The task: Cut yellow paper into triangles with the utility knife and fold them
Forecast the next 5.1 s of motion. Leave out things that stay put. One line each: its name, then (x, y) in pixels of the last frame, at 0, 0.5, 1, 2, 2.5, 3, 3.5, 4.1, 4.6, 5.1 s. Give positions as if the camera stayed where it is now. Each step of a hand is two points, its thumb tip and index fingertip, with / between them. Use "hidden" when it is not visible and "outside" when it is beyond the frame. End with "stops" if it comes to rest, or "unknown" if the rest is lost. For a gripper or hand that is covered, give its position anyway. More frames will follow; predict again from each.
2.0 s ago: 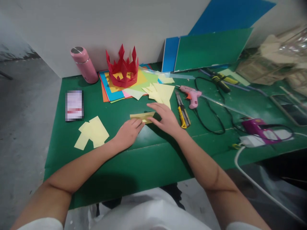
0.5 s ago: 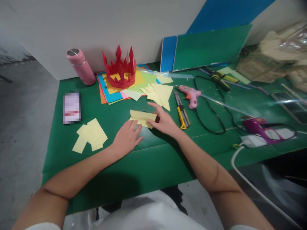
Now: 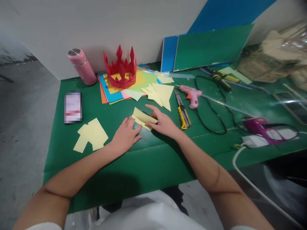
folded yellow paper piece: (143, 119) (144, 123) (145, 127) (148, 126) (143, 120) stops
left hand: (141, 135)/(140, 126) (139, 127)/(138, 129) (140, 127)/(138, 129) (147, 146)/(140, 130) (134, 124)/(139, 124) (138, 127)/(136, 127) (138, 125)/(136, 125) (137, 123)/(136, 124) stops
right hand: (147, 123)/(145, 105) (152, 113)/(146, 105) (151, 119)/(145, 116) (155, 118)/(143, 116) (152, 120)/(145, 122) (151, 123)/(148, 124) (151, 120)/(149, 123) (149, 119)/(148, 121) (148, 119)/(149, 122) (148, 119)/(147, 121)

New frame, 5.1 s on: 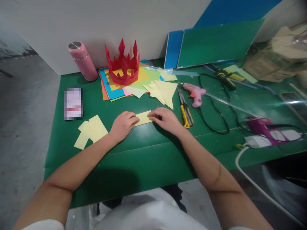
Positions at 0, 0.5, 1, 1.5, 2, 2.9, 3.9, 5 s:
left hand: (139, 120)/(138, 122) (138, 120)/(139, 122) (134, 121)/(139, 121) (135, 122)/(142, 123) (135, 123)/(143, 124) (140, 124)/(143, 125) (131, 123)/(137, 129) (136, 123)/(136, 110)
right hand: (149, 117)/(148, 118) (149, 117)/(148, 119) (149, 117)/(148, 118) (150, 117)/(149, 115) (149, 117)/(148, 118) (149, 117)/(149, 118) (151, 119)/(147, 107) (151, 121)/(146, 117)

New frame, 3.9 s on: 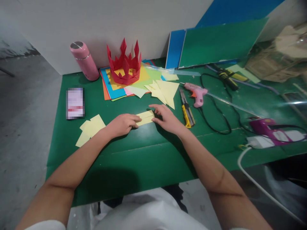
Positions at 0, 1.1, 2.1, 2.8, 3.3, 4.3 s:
folded yellow paper piece: (145, 118) (142, 118) (141, 121) (140, 122) (141, 122) (143, 119)
left hand: (132, 123)/(138, 129) (137, 122)/(137, 109) (138, 115)/(138, 111) (140, 118)/(142, 114) (143, 121)/(143, 114) (146, 129)/(146, 118)
right hand: (153, 118)/(148, 107) (153, 121)/(147, 117) (147, 129)/(134, 124) (147, 124)/(137, 125) (146, 126)/(137, 126) (143, 122)/(143, 124)

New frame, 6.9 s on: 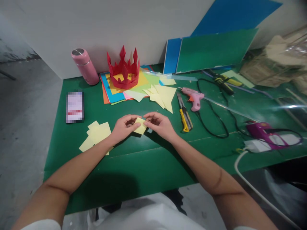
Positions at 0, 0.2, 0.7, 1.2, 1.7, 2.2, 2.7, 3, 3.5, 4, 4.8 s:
folded yellow paper piece: (140, 126) (141, 126) (140, 129) (139, 126) (140, 126) (140, 127) (141, 125) (139, 124) (139, 122) (137, 123) (134, 122)
left hand: (141, 124)/(140, 119) (141, 124)/(140, 121) (141, 124)/(140, 124) (139, 121)/(137, 122) (140, 122)/(138, 124) (140, 122)/(138, 125) (139, 121)/(136, 123) (139, 120)/(135, 122) (138, 117)/(133, 120) (137, 117)/(131, 120) (134, 113)/(130, 116)
right hand: (143, 123)/(144, 120) (143, 123)/(144, 122) (142, 124)/(143, 124) (144, 122)/(144, 123) (145, 121)/(145, 122) (145, 121)/(145, 123) (144, 123)/(147, 126) (143, 124)/(146, 126) (142, 124)/(146, 128) (140, 125)/(148, 131) (197, 97)/(196, 97)

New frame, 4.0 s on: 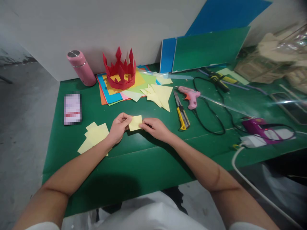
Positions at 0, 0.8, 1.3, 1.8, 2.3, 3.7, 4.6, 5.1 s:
left hand: (134, 117)/(129, 120) (131, 113)/(128, 116) (134, 116)/(132, 115) (137, 122)/(129, 111) (138, 126)/(132, 115) (138, 124)/(136, 128) (138, 126)/(132, 127) (136, 125)/(131, 127)
right hand: (138, 125)/(146, 130) (193, 96)/(192, 95) (194, 101)/(195, 100) (198, 97)/(203, 98) (142, 123)/(140, 119) (143, 124)/(144, 125) (142, 124)/(146, 127) (142, 123)/(146, 127)

